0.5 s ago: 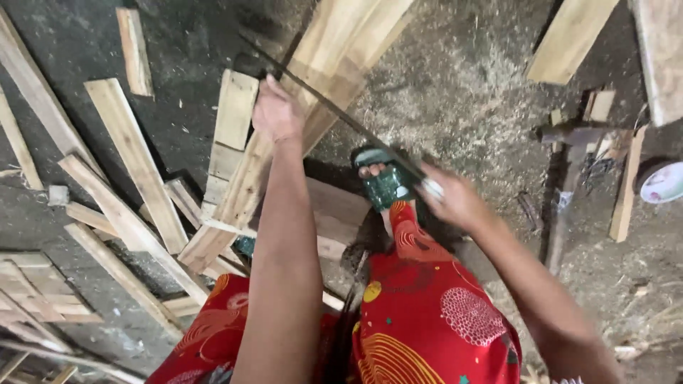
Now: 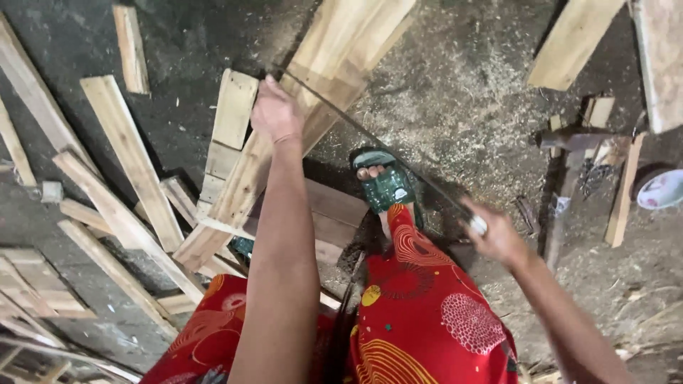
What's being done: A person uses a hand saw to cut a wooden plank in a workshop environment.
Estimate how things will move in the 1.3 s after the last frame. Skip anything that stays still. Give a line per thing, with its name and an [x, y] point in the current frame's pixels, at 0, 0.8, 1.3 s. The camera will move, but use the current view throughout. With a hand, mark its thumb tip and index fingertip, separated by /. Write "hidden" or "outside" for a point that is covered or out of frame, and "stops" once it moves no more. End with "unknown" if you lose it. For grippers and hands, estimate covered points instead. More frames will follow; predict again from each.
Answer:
hand saw: [384, 149] [423, 157] [493, 241]
long wooden plank: [252, 171] [235, 195] [197, 271]
left hand: [268, 77]/[280, 92] [256, 77]/[273, 95] [76, 237]/[152, 259]
right hand: [458, 219]/[451, 192] [485, 253]/[484, 229] [519, 309]/[536, 274]

